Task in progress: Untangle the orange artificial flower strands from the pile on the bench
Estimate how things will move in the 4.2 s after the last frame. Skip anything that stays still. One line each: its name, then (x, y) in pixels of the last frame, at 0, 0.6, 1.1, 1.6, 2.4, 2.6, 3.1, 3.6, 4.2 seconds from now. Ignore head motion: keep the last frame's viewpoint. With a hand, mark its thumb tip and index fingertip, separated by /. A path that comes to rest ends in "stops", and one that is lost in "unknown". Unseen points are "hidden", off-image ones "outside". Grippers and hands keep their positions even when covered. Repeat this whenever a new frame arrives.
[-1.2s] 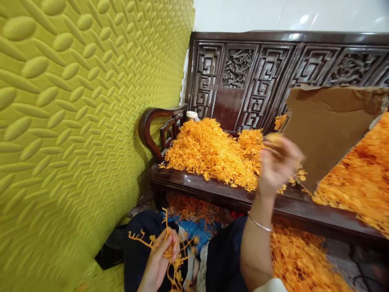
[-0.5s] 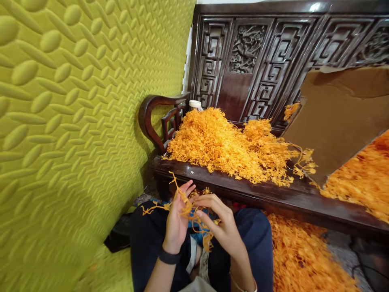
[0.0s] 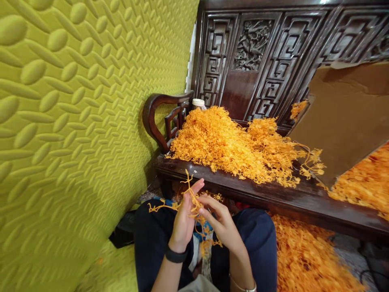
orange artificial flower strand: (196, 208) (200, 217) (202, 219) (192, 218) (200, 217) (197, 219) (196, 223) (196, 223) (200, 220)
small orange flower sprig: hidden hidden (219, 209) (354, 176) hidden hidden hidden hidden hidden
left hand: (185, 192)/(200, 185) (201, 202)/(203, 208) (205, 203)/(209, 213) (187, 199)/(195, 197) (188, 193)/(195, 180) (193, 197)/(195, 182) (202, 201)/(200, 184) (210, 210)/(211, 226) (173, 186)/(191, 176)
right hand: (200, 211)/(195, 203) (220, 202)/(219, 206) (222, 200)/(220, 205) (349, 177)/(365, 185) (216, 175)/(211, 169) (209, 199)/(198, 194) (204, 209)/(203, 209) (238, 191)/(237, 193) (232, 148)/(242, 133)

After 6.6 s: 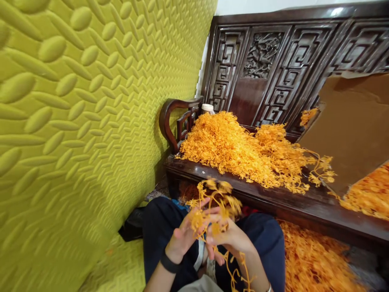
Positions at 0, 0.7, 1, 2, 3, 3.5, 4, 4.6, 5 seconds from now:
orange artificial flower strand: (214, 217) (225, 223) (209, 217) (208, 249) (198, 213) (215, 223) (197, 226) (199, 224) (204, 227)
small orange flower sprig: hidden hidden hidden hidden hidden (243, 217) (303, 115) hidden hidden
left hand: (173, 233)/(207, 205) (200, 237)/(227, 248) (201, 228)/(212, 223) (209, 266)/(220, 218) (208, 199)/(205, 197) (223, 216)/(214, 224) (208, 215)/(201, 221) (208, 212)/(201, 215) (215, 218)/(205, 227)
right hand: (206, 241)/(200, 235) (219, 207)/(215, 206) (202, 230)/(200, 232) (207, 230)/(203, 232) (220, 226)/(216, 210) (249, 197)/(247, 200) (258, 150)/(259, 144) (216, 204)/(216, 203) (223, 196)/(225, 201)

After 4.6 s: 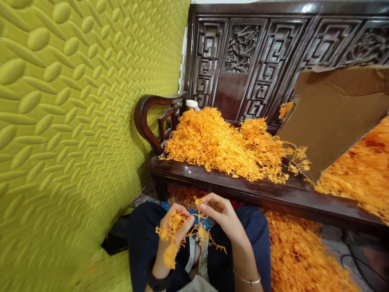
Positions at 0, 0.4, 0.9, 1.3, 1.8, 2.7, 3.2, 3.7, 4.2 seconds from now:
orange artificial flower strand: (184, 230) (189, 233) (195, 245) (209, 244) (189, 229) (177, 225) (200, 255) (189, 234) (192, 215)
left hand: (193, 216)/(186, 219) (200, 222)/(190, 232) (207, 235)/(197, 241) (224, 241)/(206, 252) (199, 216)/(187, 225) (188, 208)/(181, 213) (206, 234)/(196, 252) (199, 213)/(191, 220) (191, 206)/(190, 207)
right hand: (201, 207)/(201, 205) (208, 197)/(210, 202) (203, 214)/(204, 218) (237, 194)/(237, 198) (238, 146)/(235, 150) (195, 227)/(189, 211) (255, 203)/(257, 203) (235, 149)/(242, 140) (191, 228)/(190, 209)

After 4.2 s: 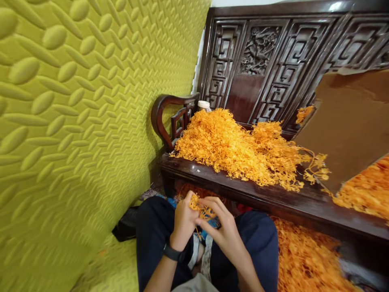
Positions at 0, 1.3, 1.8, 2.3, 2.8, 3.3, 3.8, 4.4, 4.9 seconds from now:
orange artificial flower strand: (199, 211) (199, 240) (198, 222) (198, 208) (219, 233) (198, 219) (206, 209) (210, 220) (242, 240)
left hand: (198, 203)/(198, 204) (214, 239)/(208, 246) (206, 208)/(201, 215) (202, 208)/(201, 209) (234, 233)/(236, 237) (212, 213)/(206, 221) (206, 215)/(211, 218) (207, 222)/(210, 213) (245, 247)/(239, 246)

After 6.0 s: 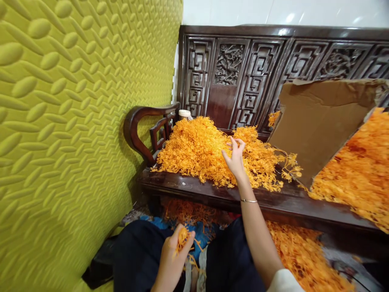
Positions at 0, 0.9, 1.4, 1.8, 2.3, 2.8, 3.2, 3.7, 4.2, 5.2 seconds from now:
orange artificial flower strand: (185, 242) (202, 246) (222, 255) (194, 247) (195, 236) (199, 236) (207, 240) (210, 248) (181, 245) (206, 240)
small orange flower sprig: hidden hidden hidden hidden hidden hidden hidden (228, 229) (318, 175) hidden
left hand: (192, 233)/(188, 241) (207, 245)/(206, 248) (223, 254)/(218, 284) (201, 236)/(195, 264) (203, 226)/(197, 246) (204, 228)/(200, 247) (215, 235)/(207, 258) (223, 251)/(212, 275) (190, 241)/(181, 264) (214, 237)/(210, 255)
right hand: (223, 149)/(227, 139) (209, 231)/(207, 238) (254, 209)/(257, 216) (260, 143)/(265, 137) (197, 201)/(189, 198) (198, 213)/(199, 218) (211, 216)/(210, 221) (225, 219)/(225, 228) (316, 171)/(299, 152) (214, 223)/(213, 232)

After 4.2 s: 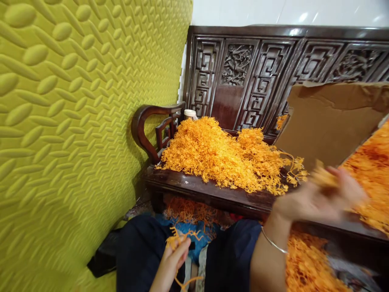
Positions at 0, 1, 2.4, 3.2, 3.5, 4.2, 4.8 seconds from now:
orange artificial flower strand: (181, 241) (206, 237) (215, 270) (184, 231) (184, 231) (197, 237) (191, 246)
left hand: (191, 238)/(181, 259) (214, 235)/(210, 253) (225, 273)/outside (180, 206)/(192, 199) (185, 210)/(190, 196) (197, 223)/(196, 234) (188, 241)/(186, 258)
right hand: (321, 175)/(305, 155) (215, 222)/(214, 230) (315, 223)/(313, 226) (215, 204)/(207, 204) (188, 222)/(183, 217) (205, 228)/(206, 227) (217, 239)/(222, 243)

